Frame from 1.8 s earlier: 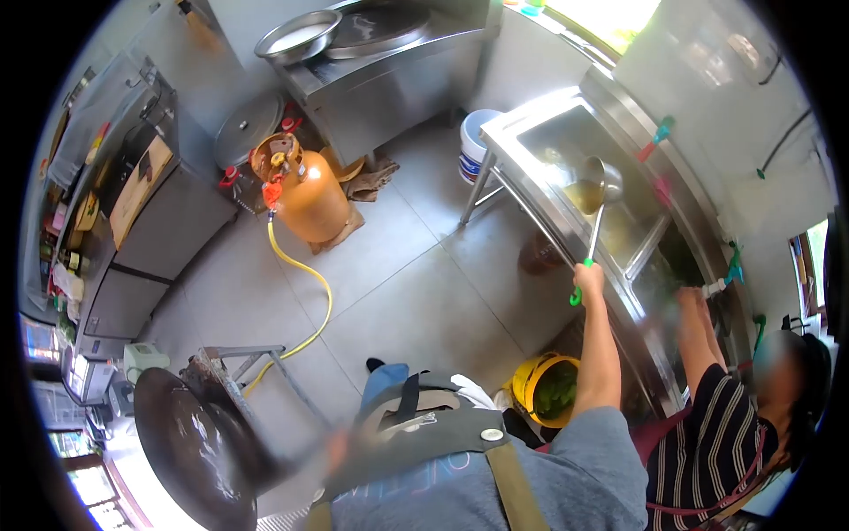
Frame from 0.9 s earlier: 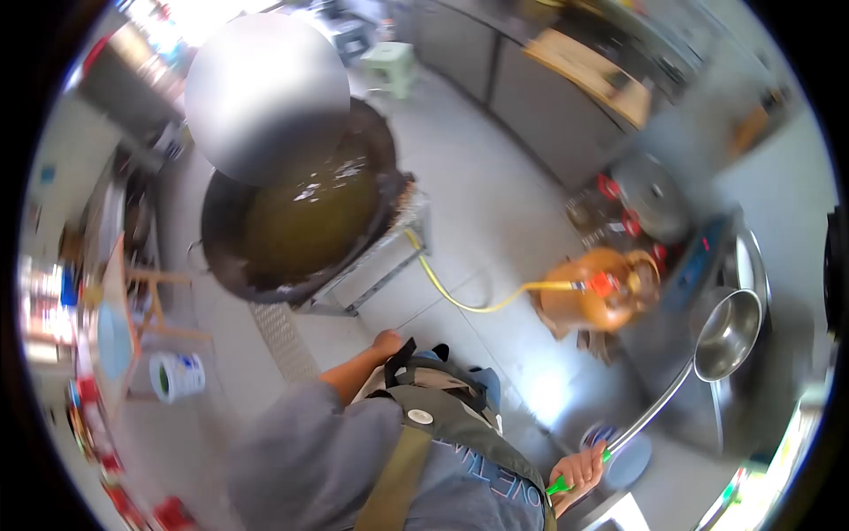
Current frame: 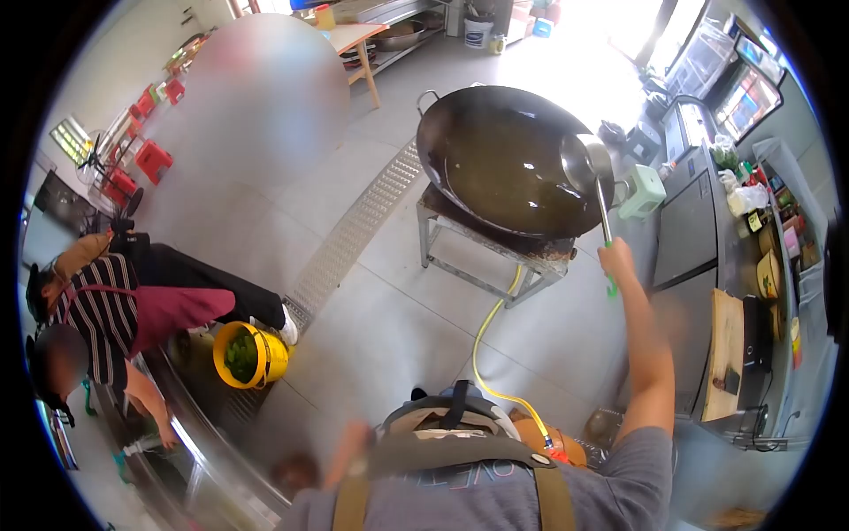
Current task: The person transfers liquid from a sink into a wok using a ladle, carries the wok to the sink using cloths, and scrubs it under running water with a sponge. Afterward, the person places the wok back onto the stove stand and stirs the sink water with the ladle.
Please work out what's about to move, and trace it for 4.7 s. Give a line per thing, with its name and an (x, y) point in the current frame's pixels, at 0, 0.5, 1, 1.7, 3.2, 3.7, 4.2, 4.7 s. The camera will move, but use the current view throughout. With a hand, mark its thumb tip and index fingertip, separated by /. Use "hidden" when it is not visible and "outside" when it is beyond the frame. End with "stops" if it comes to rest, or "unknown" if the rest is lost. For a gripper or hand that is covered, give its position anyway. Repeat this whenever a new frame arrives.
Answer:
steel ladle with green handle: (601, 199) (567, 182) (545, 197) (566, 207) outside outside outside outside
left hand: (363, 424)/(365, 425) (392, 477)/(392, 480) (408, 469)/(409, 469) (410, 466)/(411, 466) outside outside stops
right hand: (604, 250)/(607, 252) (564, 218)/(571, 227) (568, 221)/(582, 224) (606, 266)/(617, 272) outside outside outside (231, 530)/(229, 528)

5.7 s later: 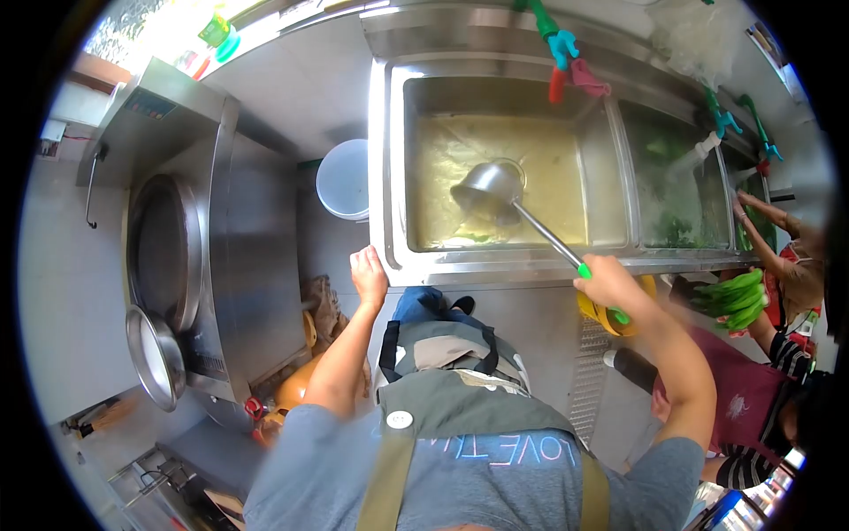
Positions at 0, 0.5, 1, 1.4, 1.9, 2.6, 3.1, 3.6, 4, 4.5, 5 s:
steel ladle with green handle: (525, 214) (575, 189) (536, 177) (516, 197) (542, 200) (565, 299) (518, 512) outside outside outside outside
left hand: (370, 249)/(373, 250) (369, 248)/(372, 248) (370, 248)/(372, 247) (369, 248)/(372, 246) (370, 249)/(371, 247) (374, 249)/(374, 260) (380, 246)/(376, 248) (445, 376)/(444, 374) (456, 374)/(459, 368) (454, 418)/(456, 414) (456, 400)/(454, 395)
right hand: (582, 282)/(589, 268) (595, 270)/(608, 260) (552, 253)/(566, 235) (530, 282)/(546, 256) (538, 312)/(559, 285) (493, 398)/(489, 401) (446, 530)/outside outside outside outside outside

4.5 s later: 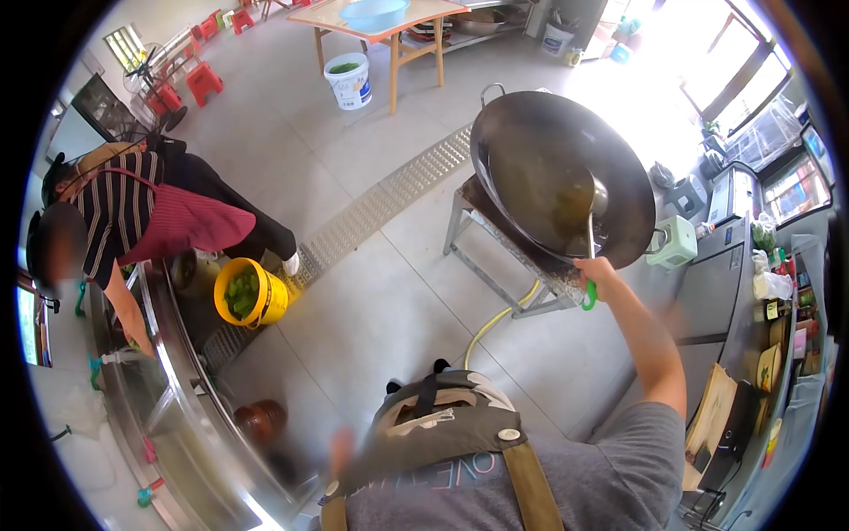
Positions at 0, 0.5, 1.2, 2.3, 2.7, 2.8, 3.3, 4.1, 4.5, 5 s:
steel ladle with green handle: (590, 228) (554, 218) (553, 211) (209, 520) outside outside (188, 486) (183, 471) (362, 479) (570, 222)
left hand: (353, 432)/(348, 433) (349, 430)/(348, 432) (357, 426)/(359, 428) (377, 527)/(381, 525) outside outside/(403, 529) (373, 483)/(374, 480) (372, 334)/(373, 329) (380, 253)/(382, 250) (345, 200)/(344, 203)
right hand: (579, 264)/(583, 270) (571, 257)/(582, 266) (593, 292)/(600, 301) (243, 517)/(242, 514) outside/(225, 528) (227, 528)/(223, 523) (197, 462)/(195, 458) (204, 443)/(203, 437) (307, 382)/(304, 385) (510, 250)/(509, 266)

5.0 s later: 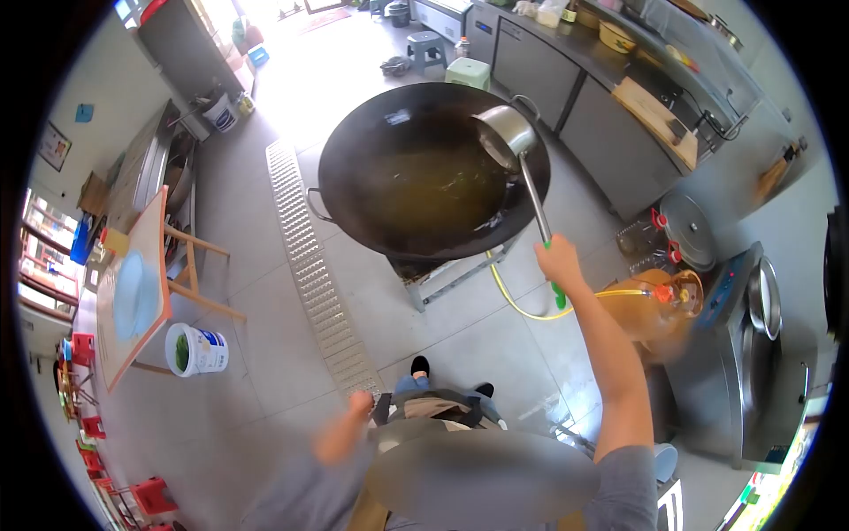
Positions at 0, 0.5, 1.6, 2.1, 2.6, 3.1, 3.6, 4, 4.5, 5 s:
steel ladle with green handle: (528, 179) (450, 186) (601, 307) (671, 528) outside outside (707, 417) (500, 170) (439, 179) (382, 192)
left hand: (371, 404)/(373, 405) (349, 412)/(348, 412) (370, 384)/(369, 386) (409, 394)/(406, 389) (425, 399)/(424, 396) (426, 390)/(422, 389) (371, 382)/(374, 380) (338, 388)/(340, 388) (326, 386)/(329, 387) (327, 381)/(330, 380)
right hand: (539, 246)/(550, 251) (450, 227)/(461, 240) (585, 427)/(585, 427) outside outside outside (618, 458)/(617, 459) (507, 245)/(516, 249) (433, 225)/(440, 235) (399, 249)/(413, 259)

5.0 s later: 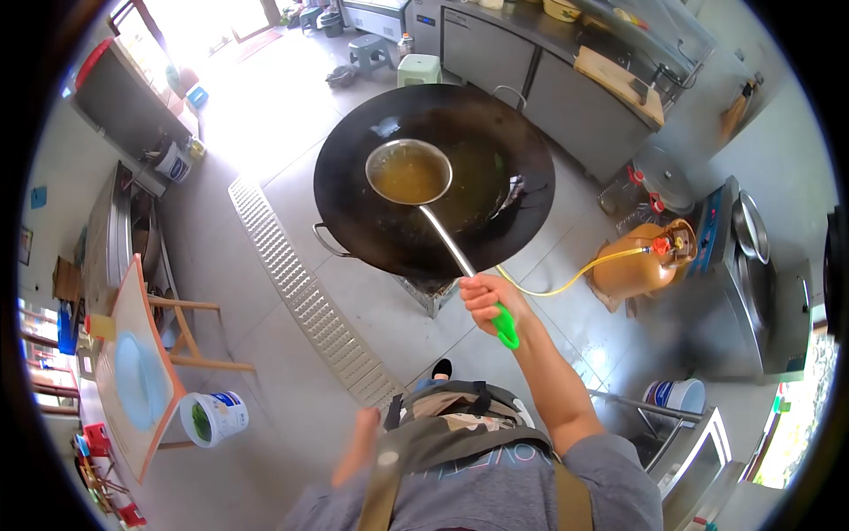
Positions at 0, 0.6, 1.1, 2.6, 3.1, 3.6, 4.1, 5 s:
steel ladle with green handle: (434, 222) (691, 322) (723, 475) (714, 267) (501, 177) (428, 211) (464, 228) (714, 488)
left hand: (379, 414)/(380, 413) (414, 399)/(411, 396) (467, 390)/(463, 385) (422, 395)/(421, 394) (382, 414)/(382, 411) (380, 422)/(381, 420) (387, 408)/(388, 407) (475, 366)/(471, 365)
right hand: (468, 276)/(485, 283) (674, 425)/(673, 423) (695, 504)/(691, 514) (671, 354)/(669, 358) (513, 232)/(523, 239) (445, 248)/(460, 255) (527, 319)/(533, 325) (688, 511)/(684, 521)

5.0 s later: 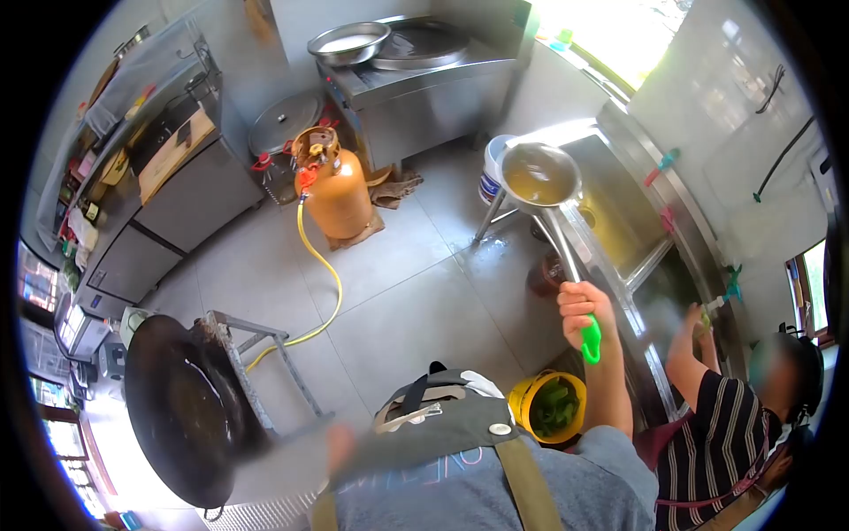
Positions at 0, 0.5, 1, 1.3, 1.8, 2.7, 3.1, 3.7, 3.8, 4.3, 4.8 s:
steel ladle with green handle: (557, 226) (631, 233) (631, 212) (412, 147) (163, 389) (183, 487) (176, 432) (574, 208) (605, 207) (619, 198) (489, 66)
left hand: (343, 428)/(343, 430) (352, 426)/(351, 427) (352, 428)/(352, 430) (348, 450)/(352, 450) (376, 508)/(377, 507) (368, 517)/(369, 516) (366, 495)/(367, 496) (359, 423)/(356, 423) (362, 414)/(359, 414) (373, 411)/(368, 411) (349, 330)/(349, 332)
right hand: (571, 283)/(585, 293) (609, 268)/(609, 272) (599, 267)/(603, 277) (439, 263)/(444, 267) (211, 399)/(214, 387) (207, 477)/(208, 480) (253, 451)/(254, 454) (580, 270)/(588, 274) (594, 255)/(601, 261) (614, 258)/(622, 258) (486, 105)/(491, 108)

